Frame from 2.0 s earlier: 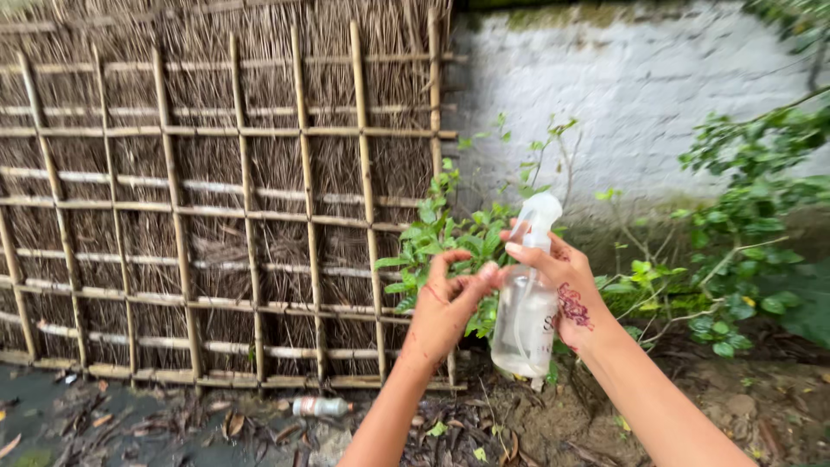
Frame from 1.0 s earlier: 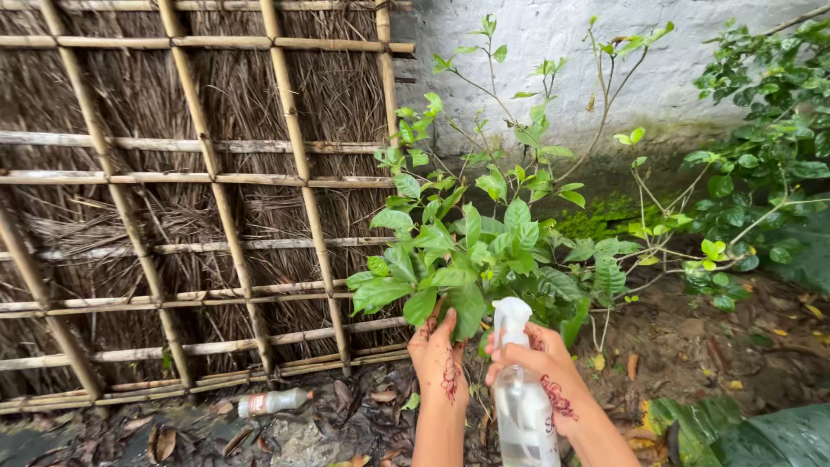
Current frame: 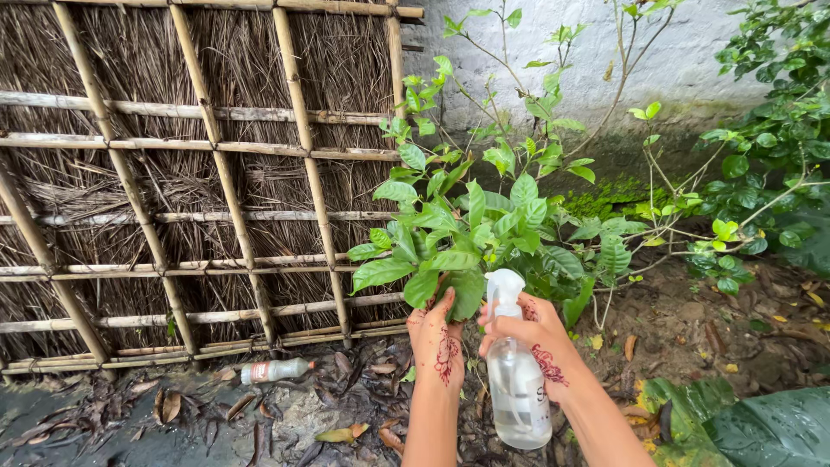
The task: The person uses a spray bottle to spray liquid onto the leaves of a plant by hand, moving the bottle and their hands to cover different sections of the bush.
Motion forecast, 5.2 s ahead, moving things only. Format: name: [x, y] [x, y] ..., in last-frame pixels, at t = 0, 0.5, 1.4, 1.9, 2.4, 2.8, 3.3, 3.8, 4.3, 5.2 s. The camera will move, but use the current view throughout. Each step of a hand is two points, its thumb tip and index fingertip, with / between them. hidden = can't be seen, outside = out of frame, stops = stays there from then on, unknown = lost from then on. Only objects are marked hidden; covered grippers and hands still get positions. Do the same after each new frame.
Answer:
clear spray bottle with white trigger: [515, 370] [518, 382] [520, 406] [528, 400] [539, 394] [536, 401] [525, 381] [521, 376] [526, 383] [525, 397]
left hand: [451, 290]/[442, 275] [452, 301]/[447, 272] [445, 319]/[441, 282] [452, 298]/[447, 282] [463, 303]/[455, 285] [461, 302]/[452, 284] [459, 308]/[454, 287] [459, 312]/[450, 284] stops
right hand: [492, 324]/[484, 310] [495, 339]/[488, 325] [496, 364]/[482, 349] [505, 353]/[493, 342] [513, 345]/[501, 333] [509, 355]/[498, 347] [499, 333]/[489, 326] [489, 329]/[481, 326] [497, 338]/[489, 331] [497, 352]/[490, 346]

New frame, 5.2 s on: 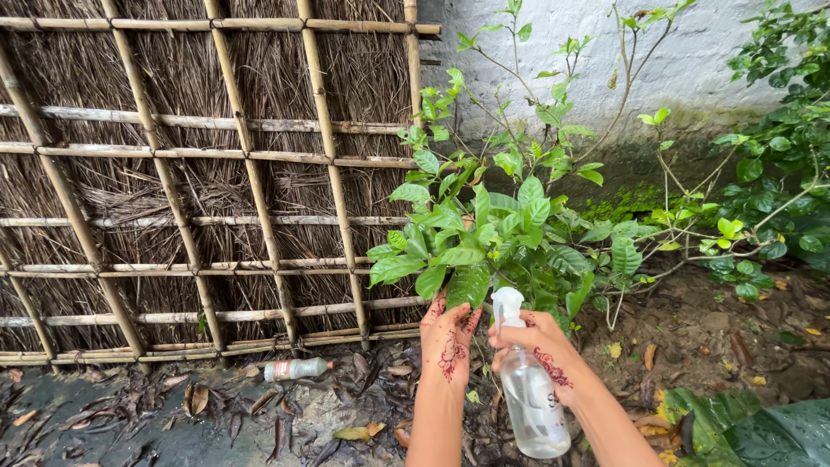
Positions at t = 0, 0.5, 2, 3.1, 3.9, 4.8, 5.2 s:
clear spray bottle with white trigger: [527, 380] [518, 383] [483, 344] [481, 362] [501, 377] [508, 380] [506, 385]
left hand: [465, 306]/[453, 279] [461, 305]/[448, 280] [435, 308]/[431, 277] [431, 312]/[420, 282] [427, 313]/[421, 281] [429, 320]/[423, 287] [431, 319]/[423, 287]
right hand: [500, 337]/[494, 333] [489, 337]/[481, 331] [447, 308]/[447, 305] [442, 327]/[444, 325] [464, 341]/[462, 335] [473, 339]/[474, 336] [469, 351]/[465, 345]

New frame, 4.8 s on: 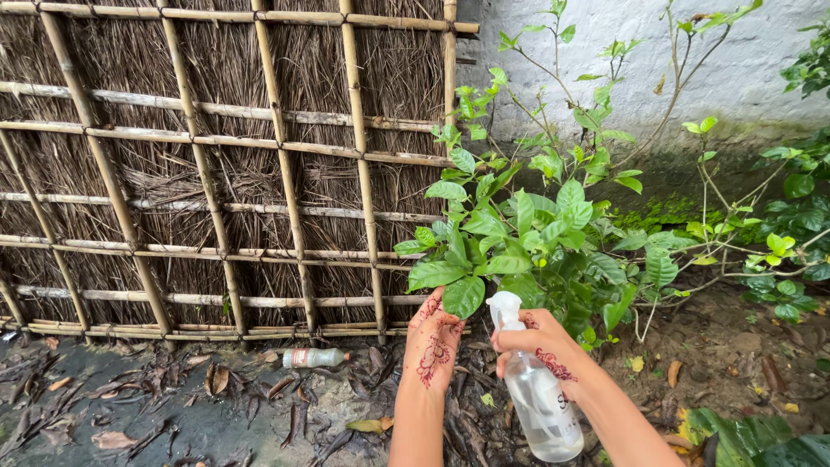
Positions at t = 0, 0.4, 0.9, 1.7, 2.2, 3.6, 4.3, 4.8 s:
clear spray bottle with white trigger: [533, 384] [532, 389] [531, 369] [525, 370] [515, 368] [509, 365] [500, 336] [491, 328]
left hand: [453, 319]/[448, 285] [455, 318]/[447, 285] [453, 321]/[447, 286] [455, 318]/[450, 281] [455, 315]/[449, 280] [456, 310]/[451, 275] [432, 259]/[439, 258] [430, 252]/[443, 245]
right hand: [499, 340]/[499, 337] [495, 352]/[490, 346] [500, 323]/[495, 319] [491, 327]/[487, 323] [478, 327]/[476, 319] [472, 321]/[473, 319] [472, 288]/[476, 287] [463, 280]/[468, 284]

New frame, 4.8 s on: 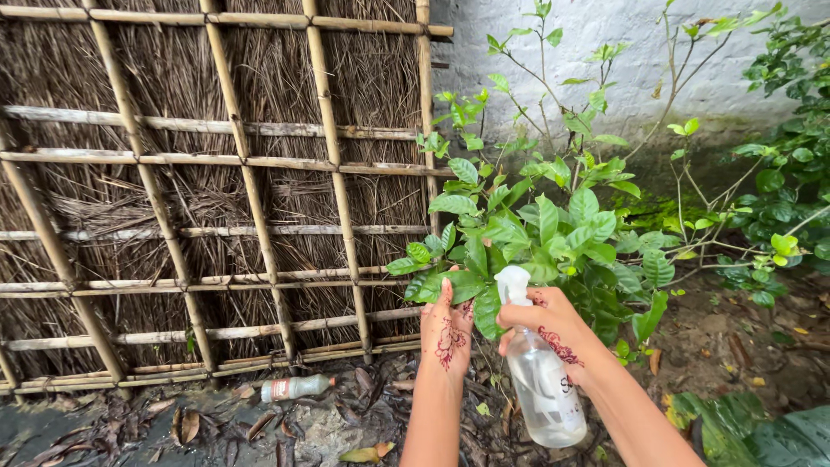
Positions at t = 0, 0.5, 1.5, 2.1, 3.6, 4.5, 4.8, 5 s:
clear spray bottle with white trigger: [537, 366] [522, 361] [493, 354] [488, 362] [517, 378] [637, 365] [663, 355] [662, 350]
left hand: [446, 280]/[457, 269] [435, 279]/[455, 269] [411, 277]/[438, 267] [411, 276]/[438, 264] [412, 282]/[438, 268] [406, 266]/[427, 260] [386, 240]/[391, 230] [438, 209]/[443, 206]
right hand: [500, 314]/[502, 317] [489, 312]/[489, 314] [460, 311]/[459, 310] [454, 319]/[453, 321] [486, 327]/[488, 329] [595, 304]/[580, 292] [620, 297]/[605, 287] [615, 299]/[596, 287]

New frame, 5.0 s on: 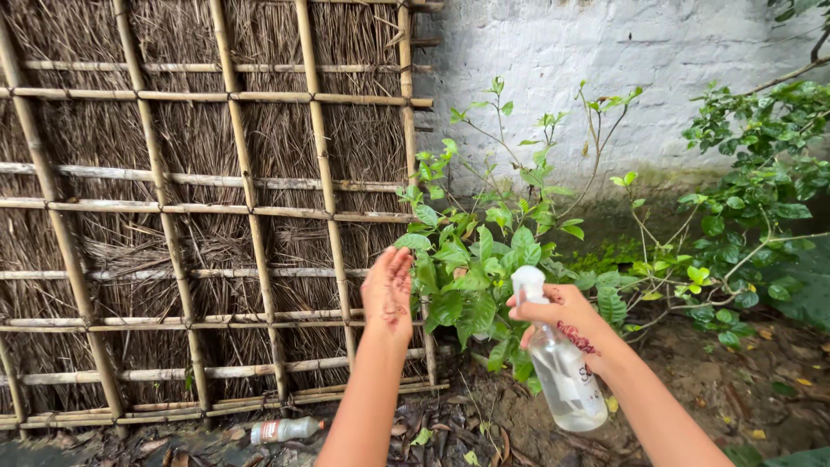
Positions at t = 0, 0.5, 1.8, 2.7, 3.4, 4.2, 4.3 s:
clear spray bottle with white trigger: [558, 357] [538, 361] [506, 380] [492, 386] [495, 384] [502, 374] [509, 371]
left hand: [390, 247]/[397, 245] [463, 300]/[446, 294] [445, 321]/[431, 305] [424, 308]/[426, 300] [437, 318]/[423, 295] [438, 310]/[425, 297] [440, 304]/[427, 298]
right hand: [517, 314]/[510, 307] [502, 316]/[501, 322] [472, 339]/[470, 340] [459, 341]/[459, 344] [461, 340]/[459, 346] [471, 329]/[466, 331] [478, 327]/[474, 329]

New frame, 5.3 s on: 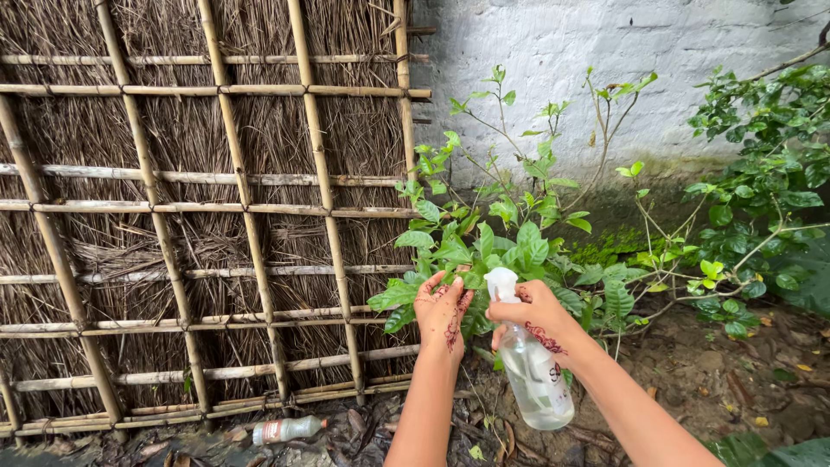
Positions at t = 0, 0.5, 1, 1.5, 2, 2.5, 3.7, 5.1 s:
clear spray bottle with white trigger: [528, 355] [528, 345] [537, 353] [543, 365] [542, 291] [552, 248] [615, 290] [591, 286]
left hand: [458, 281]/[445, 274] [455, 282]/[444, 277] [450, 287]/[440, 281] [449, 291]/[439, 284] [479, 264]/[454, 264] [561, 296]/[528, 244] [496, 266]/[478, 268] [489, 260]/[490, 267]
right hand: [489, 310]/[490, 313] [497, 297]/[498, 302] [502, 305]/[501, 311] [506, 319]/[505, 324] [519, 232]/[521, 233] [541, 182]/[538, 176] [587, 260]/[573, 254] [557, 269]/[546, 264]

